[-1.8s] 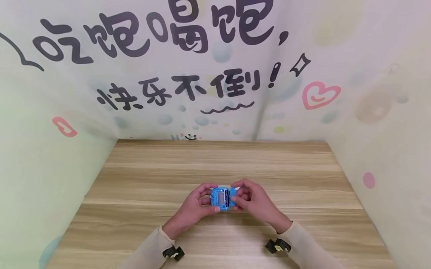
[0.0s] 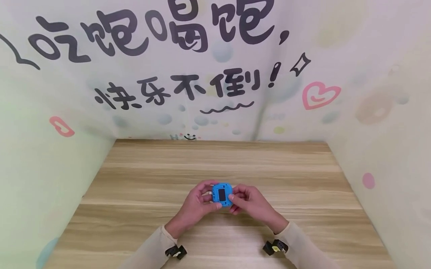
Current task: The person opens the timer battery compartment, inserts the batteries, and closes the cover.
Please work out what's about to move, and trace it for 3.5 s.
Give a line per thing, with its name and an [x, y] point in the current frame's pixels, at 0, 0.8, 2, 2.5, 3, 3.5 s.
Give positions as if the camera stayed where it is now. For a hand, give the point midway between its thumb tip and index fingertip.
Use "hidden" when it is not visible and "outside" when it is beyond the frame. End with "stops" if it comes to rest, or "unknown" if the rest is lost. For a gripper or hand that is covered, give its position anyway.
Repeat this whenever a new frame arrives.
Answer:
blue digital timer: [222, 195] [225, 189] [215, 192] [200, 193] [195, 195] [196, 196]
left hand: [220, 194] [217, 190] [210, 192] [195, 193] [190, 195] [192, 197]
right hand: [227, 197] [228, 194] [219, 193] [203, 193] [198, 195] [199, 196]

